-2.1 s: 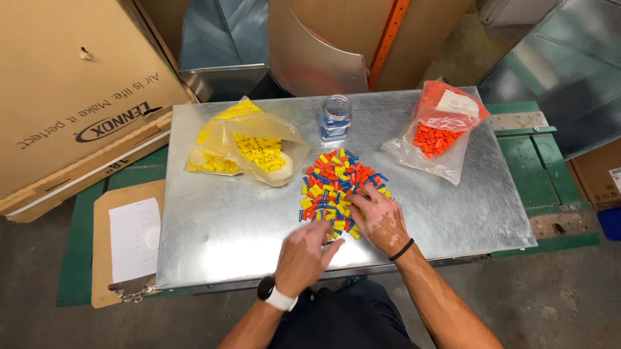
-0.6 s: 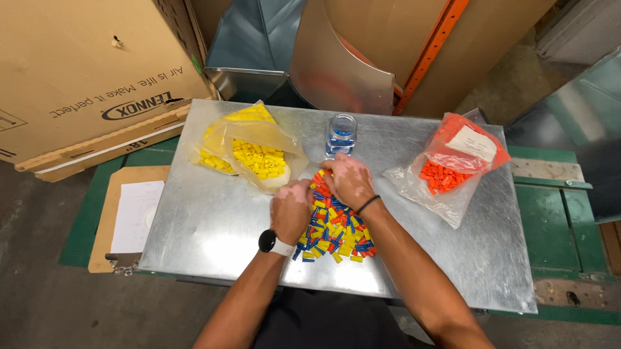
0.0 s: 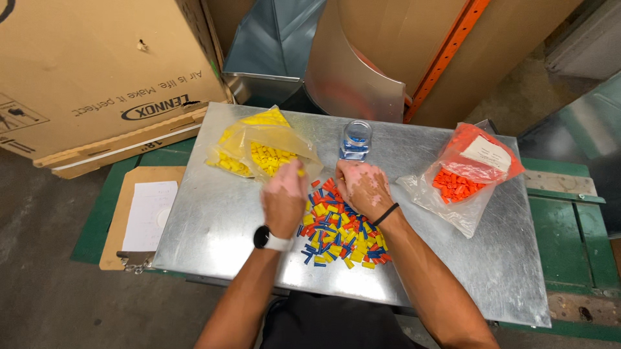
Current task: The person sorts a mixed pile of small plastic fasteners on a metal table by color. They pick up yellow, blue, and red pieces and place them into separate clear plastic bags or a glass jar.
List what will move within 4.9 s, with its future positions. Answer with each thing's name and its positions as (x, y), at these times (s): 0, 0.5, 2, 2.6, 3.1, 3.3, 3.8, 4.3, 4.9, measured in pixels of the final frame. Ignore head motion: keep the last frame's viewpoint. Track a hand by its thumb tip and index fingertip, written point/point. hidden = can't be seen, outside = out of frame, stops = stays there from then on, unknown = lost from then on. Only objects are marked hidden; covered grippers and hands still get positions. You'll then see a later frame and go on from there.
yellow plastic fastener: hidden hidden (305, 218) (300, 203) hidden hidden hidden hidden hidden
left hand: (307, 175)/(306, 169) (299, 189)/(298, 189) (303, 221)/(303, 216) (303, 207)/(299, 201) (287, 189)/(281, 192) (302, 222)/(303, 221) (294, 191)/(289, 185) (276, 201)/(280, 200) (304, 213)/(307, 211)
right hand: (338, 181)/(340, 180) (313, 164)/(310, 164) (321, 186)/(321, 185) (318, 211)/(318, 206) (309, 198)/(312, 195) (303, 171)/(310, 172) (315, 208)/(324, 206) (295, 176)/(299, 175) (324, 228)/(322, 224)

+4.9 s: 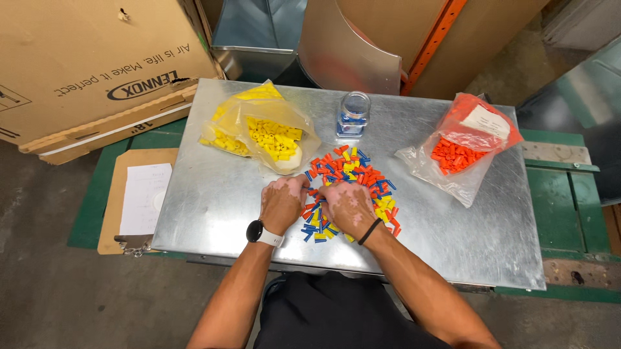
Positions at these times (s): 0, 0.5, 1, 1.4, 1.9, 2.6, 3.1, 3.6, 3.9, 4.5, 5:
blue plastic fastener: (313, 192) (362, 92) hidden hidden hidden hidden hidden hidden hidden hidden hidden
left hand: (304, 189)/(307, 187) (331, 143)/(333, 140) (359, 105)/(358, 102) (327, 165)/(329, 166) (328, 166)/(328, 166) (339, 113)/(341, 116) (343, 157)/(345, 160) (327, 180)/(329, 181) (336, 174)/(334, 174) (340, 125)/(344, 124) (324, 171)/(321, 170)
right hand: (325, 203)/(322, 200) (361, 100)/(362, 99) (366, 150)/(364, 147) (370, 148)/(370, 148) (377, 130)/(378, 128) (376, 111)/(377, 112) (364, 157)/(368, 157) (365, 162)/(366, 161) (366, 164)/(367, 163) (378, 103)/(378, 101) (335, 158)/(347, 160)

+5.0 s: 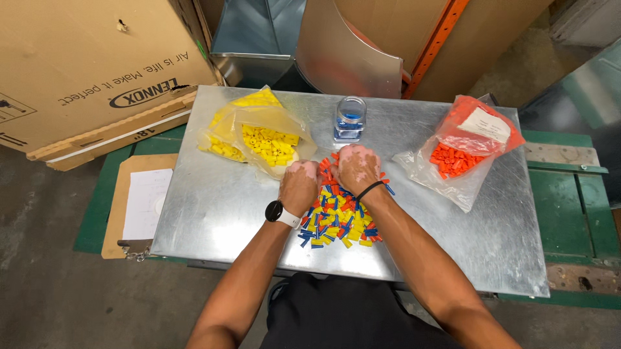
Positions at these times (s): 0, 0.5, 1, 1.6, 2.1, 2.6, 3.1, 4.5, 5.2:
left hand: (320, 177)/(317, 176) (339, 177)/(331, 175) (416, 171)/(408, 159) (317, 167)/(320, 168) (340, 167)/(335, 166) (423, 164)/(423, 164) (380, 186)/(376, 178) (310, 168)/(313, 167) (399, 162)/(400, 156)
right hand: (331, 164)/(343, 165) (449, 170)/(454, 163) (419, 197)/(421, 204) (333, 160)/(337, 158) (438, 171)/(441, 164) (416, 210)/(418, 210) (405, 212)/(410, 211) (339, 151)/(340, 154) (464, 166)/(467, 165)

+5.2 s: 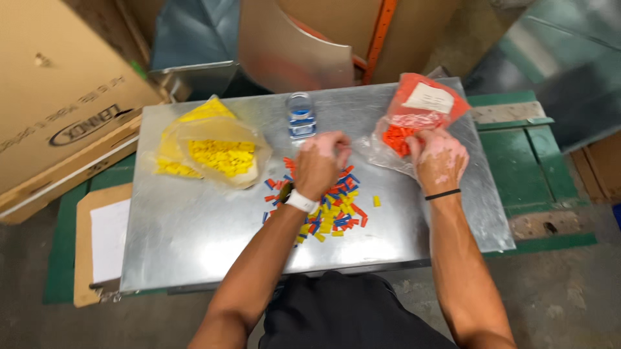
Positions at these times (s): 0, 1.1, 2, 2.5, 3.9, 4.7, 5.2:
left hand: (347, 150)/(347, 143) (327, 200)/(328, 191) (314, 166)/(317, 164) (318, 176)/(320, 169) (352, 178)/(354, 179) (284, 93)/(284, 94) (319, 160)/(317, 159)
right hand: (411, 141)/(414, 140) (368, 209)/(372, 203) (335, 176)/(329, 173) (331, 174)/(328, 172) (363, 178)/(363, 177) (316, 112)/(321, 111) (327, 163)/(326, 158)

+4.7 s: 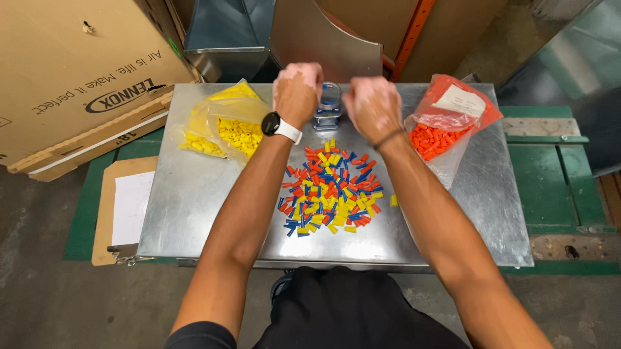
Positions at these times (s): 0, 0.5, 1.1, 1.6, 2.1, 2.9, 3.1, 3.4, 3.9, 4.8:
blue plastic fastener: hidden hidden (350, 149) (337, 82) hidden hidden hidden hidden hidden hidden
left hand: (319, 79)/(319, 81) (345, 151)/(343, 150) (337, 147)/(334, 144) (310, 110)/(312, 107) (283, 164)/(295, 164) (288, 166)/(294, 161) (304, 122)/(306, 118) (331, 73)/(329, 75) (302, 152)/(301, 153) (288, 176)/(285, 176)
right hand: (348, 102)/(353, 101) (352, 155)/(352, 150) (350, 152)/(351, 148) (330, 90)/(329, 85) (307, 136)/(309, 137) (309, 161)/(311, 158) (315, 134)/(317, 130) (336, 92)/(344, 81) (346, 158)/(354, 155) (341, 92)/(335, 86)

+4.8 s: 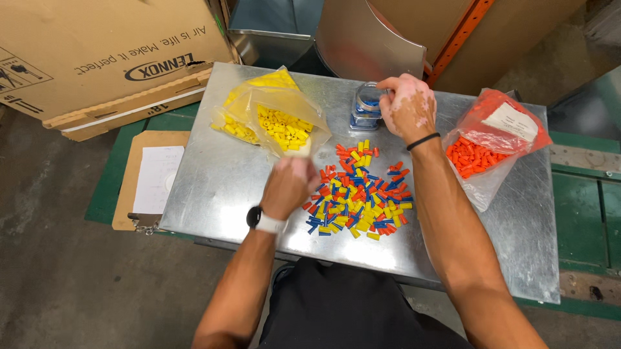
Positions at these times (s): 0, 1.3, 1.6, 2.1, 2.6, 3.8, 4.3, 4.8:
left hand: (317, 176)/(314, 175) (313, 182)/(322, 171) (316, 183)/(323, 172) (429, 180)/(437, 167) (389, 161)/(393, 156) (336, 155)/(337, 151) stops
right hand: (384, 97)/(379, 90) (350, 165)/(347, 167) (353, 164)/(350, 169) (477, 161)/(480, 153) (457, 177)/(454, 175) (345, 156)/(346, 153) (343, 158)/(350, 158) (344, 156)/(353, 160)

